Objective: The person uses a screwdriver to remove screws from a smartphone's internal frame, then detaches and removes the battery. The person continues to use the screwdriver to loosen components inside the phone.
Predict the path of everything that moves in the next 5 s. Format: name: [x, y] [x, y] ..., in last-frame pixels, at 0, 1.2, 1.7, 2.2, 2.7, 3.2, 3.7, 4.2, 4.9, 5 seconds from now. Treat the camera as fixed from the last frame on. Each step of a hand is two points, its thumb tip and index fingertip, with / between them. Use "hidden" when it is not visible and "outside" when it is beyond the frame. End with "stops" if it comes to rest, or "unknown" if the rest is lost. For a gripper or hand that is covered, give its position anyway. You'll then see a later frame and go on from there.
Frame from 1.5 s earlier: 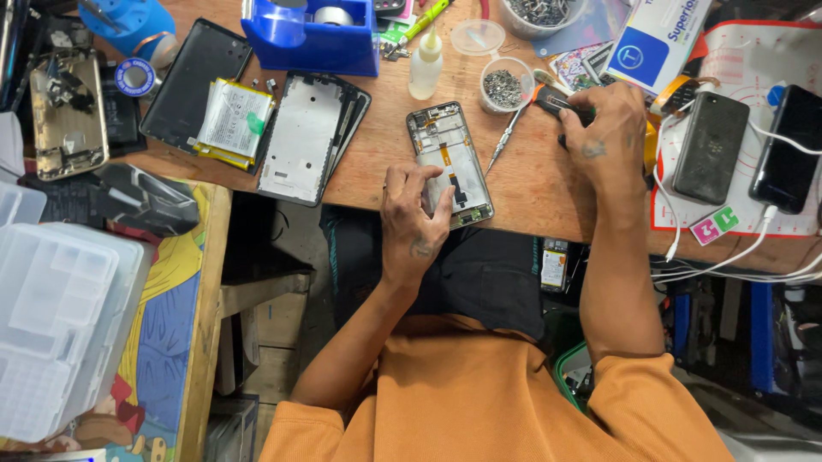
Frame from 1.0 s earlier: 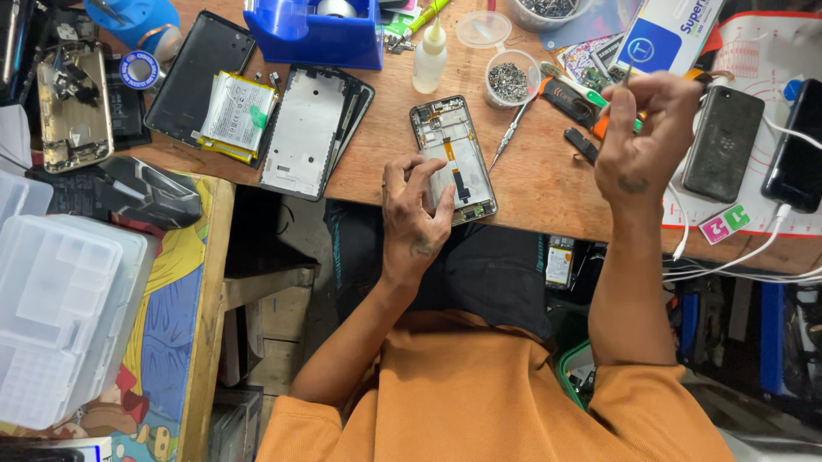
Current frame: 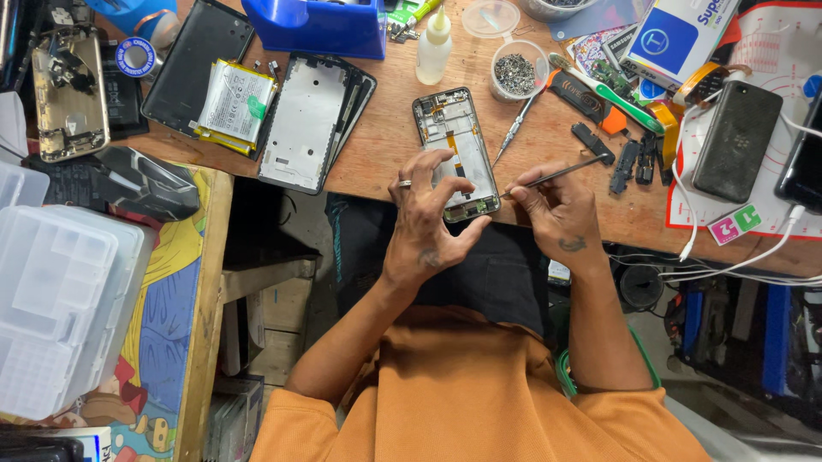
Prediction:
thin metal pry tool: [555, 175] [555, 187] [544, 188] [535, 178] [550, 175] [526, 188] [547, 173] [542, 173] [542, 143] [526, 163]
right hand: [516, 188]/[522, 180] [518, 195]/[524, 188] [511, 194]/[518, 187] [512, 194]/[516, 186] [516, 190]/[521, 184] [504, 199]/[507, 192] [514, 190]/[518, 188] [512, 192]/[516, 183] [513, 167]/[506, 173] [515, 177]/[508, 182]

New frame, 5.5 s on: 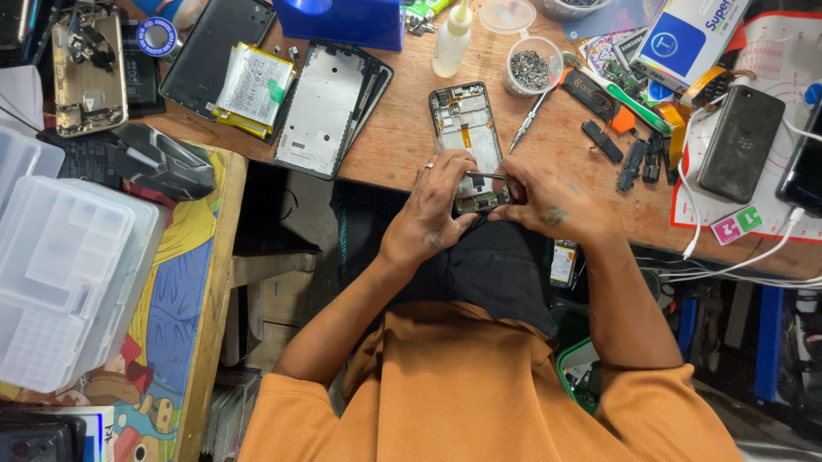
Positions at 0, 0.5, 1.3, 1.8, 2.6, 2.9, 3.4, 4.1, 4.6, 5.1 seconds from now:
thin metal pry tool: [496, 177] [496, 189] [579, 187] [544, 188] [548, 210] [548, 207] [555, 202] [528, 197] [515, 224] [512, 239]
left hand: [476, 221]/[474, 169] [474, 221]/[473, 176] [481, 215]/[476, 191] [479, 214]/[476, 191] [479, 216]/[476, 191] [480, 217]/[477, 191] [477, 218]/[472, 172] [471, 218]/[465, 173] stops
right hand: [493, 220]/[505, 184] [490, 220]/[506, 199] [547, 188]/[543, 182] [512, 195]/[519, 185] [521, 206]/[530, 206] [522, 206]/[529, 204] [527, 203]/[537, 197] [495, 203]/[504, 194] [482, 215]/[499, 210] [480, 222]/[497, 222]

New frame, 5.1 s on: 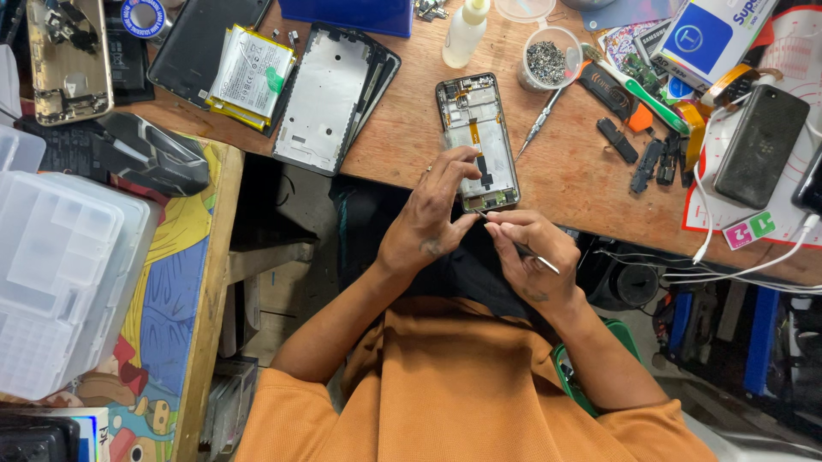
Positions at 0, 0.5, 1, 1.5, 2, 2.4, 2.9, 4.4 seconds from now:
thin metal pry tool: [521, 245] [515, 251] [532, 214] [514, 254] [503, 263] [549, 242] [542, 215] [506, 260]
right hand: [489, 226]/[507, 228] [489, 231]/[506, 233] [496, 208]/[512, 207] [486, 229]/[502, 235] [481, 235]/[495, 242] [520, 224]/[540, 224] [509, 212]/[528, 204] [483, 234]/[500, 244]

